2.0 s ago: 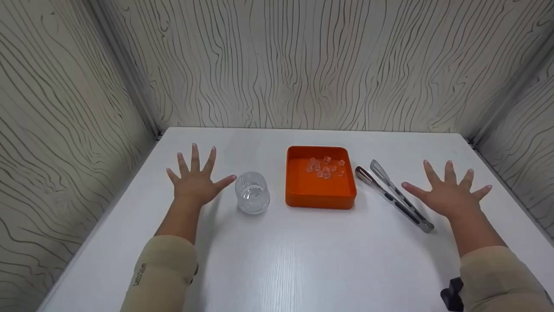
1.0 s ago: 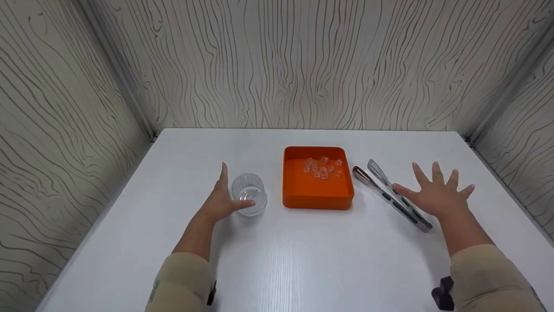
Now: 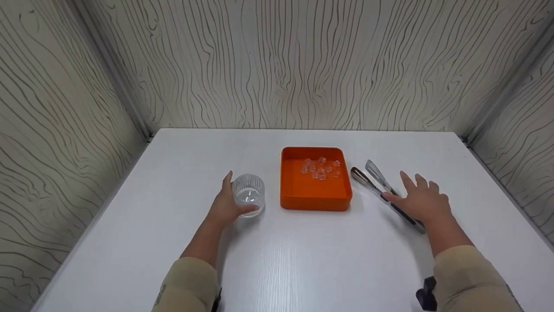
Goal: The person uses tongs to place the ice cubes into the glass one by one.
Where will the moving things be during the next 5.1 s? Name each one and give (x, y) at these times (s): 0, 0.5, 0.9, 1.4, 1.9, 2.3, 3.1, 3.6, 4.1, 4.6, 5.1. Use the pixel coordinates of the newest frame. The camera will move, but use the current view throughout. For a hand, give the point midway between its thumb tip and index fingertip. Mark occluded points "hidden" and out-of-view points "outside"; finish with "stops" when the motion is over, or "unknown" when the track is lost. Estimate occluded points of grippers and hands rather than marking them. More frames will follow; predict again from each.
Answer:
ribbed clear glass: (248, 195) (248, 199) (256, 205) (275, 216) (295, 221) stops
metal tongs: (390, 196) (390, 196) (390, 196) (390, 196) (390, 196) (388, 194) (390, 195) (392, 192) (394, 187) (398, 181) (396, 168)
left hand: (251, 197) (256, 204) (262, 210) (284, 220) (304, 225) stops
right hand: (399, 191) (396, 195) (396, 198) (397, 198) (393, 201) (393, 203) (399, 208) (398, 202) (400, 195) (405, 188) (402, 174)

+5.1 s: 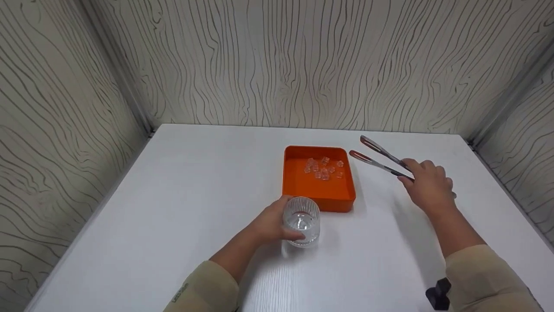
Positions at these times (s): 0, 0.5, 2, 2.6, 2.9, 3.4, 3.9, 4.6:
metal tongs: (402, 170) (391, 168) (363, 177) (363, 177) (360, 179) (362, 176) (373, 174) (379, 170)
clear ice cube: (325, 177) (325, 177) hidden hidden (322, 177) (321, 175) (328, 171) (328, 165)
right hand: (407, 177) (392, 177) (371, 187) (371, 187) (368, 188) (371, 187) (379, 184) (384, 180)

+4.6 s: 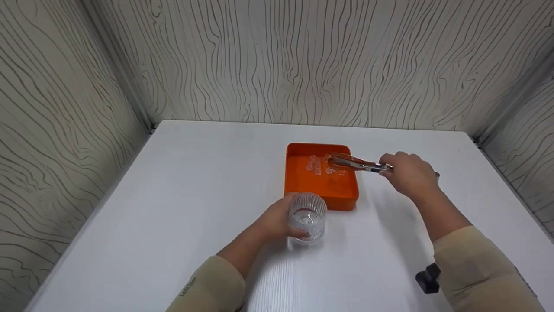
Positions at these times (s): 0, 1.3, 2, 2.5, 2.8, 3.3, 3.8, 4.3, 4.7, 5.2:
metal tongs: (383, 168) (367, 184) (364, 189) (364, 189) (364, 190) (365, 189) (370, 181) (377, 171) (374, 171) (370, 174)
clear ice cube: (332, 163) (309, 189) hidden hidden hidden hidden hidden hidden hidden hidden
right hand: (388, 179) (374, 196) (370, 201) (368, 202) (368, 201) (369, 200) (375, 192) (382, 182) (380, 183) (377, 184)

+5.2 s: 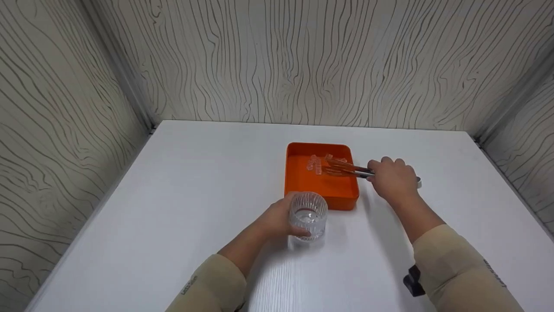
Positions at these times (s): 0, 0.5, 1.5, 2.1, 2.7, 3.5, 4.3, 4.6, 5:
metal tongs: (370, 173) (367, 173) (363, 175) (368, 174) (377, 172) (383, 170) (370, 182) (364, 193) (363, 196)
clear ice cube: hidden hidden (326, 170) (328, 169) (331, 166) (330, 165) (314, 183) (308, 196) hidden
right hand: (378, 184) (375, 183) (371, 185) (376, 186) (383, 183) (388, 182) (377, 195) (370, 204) (366, 208)

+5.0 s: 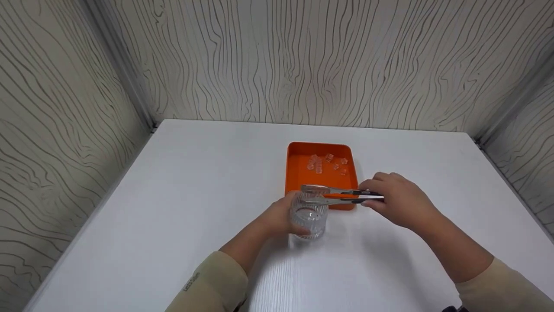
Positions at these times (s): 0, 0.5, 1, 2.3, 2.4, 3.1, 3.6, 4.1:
metal tongs: (364, 196) (365, 194) (368, 187) (359, 174) (357, 174) (355, 176) stops
right hand: (367, 208) (368, 204) (372, 198) (365, 185) (365, 185) (364, 187) stops

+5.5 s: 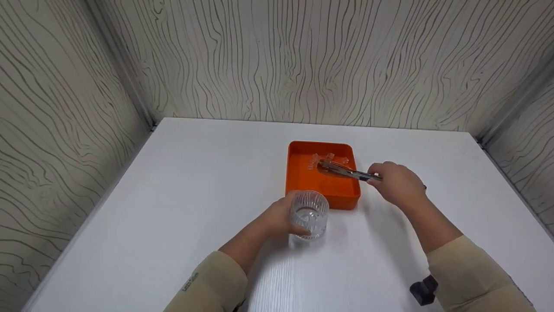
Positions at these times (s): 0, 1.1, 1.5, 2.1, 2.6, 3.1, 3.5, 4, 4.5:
metal tongs: (370, 178) (363, 189) (363, 196) (361, 202) (361, 203) (367, 199) (372, 191) (376, 179) (378, 171)
clear ice cube: (322, 167) (309, 186) (307, 196) hidden hidden hidden hidden hidden hidden
right hand: (375, 189) (370, 203) (369, 210) (366, 214) (366, 215) (371, 210) (376, 202) (380, 191) (383, 183)

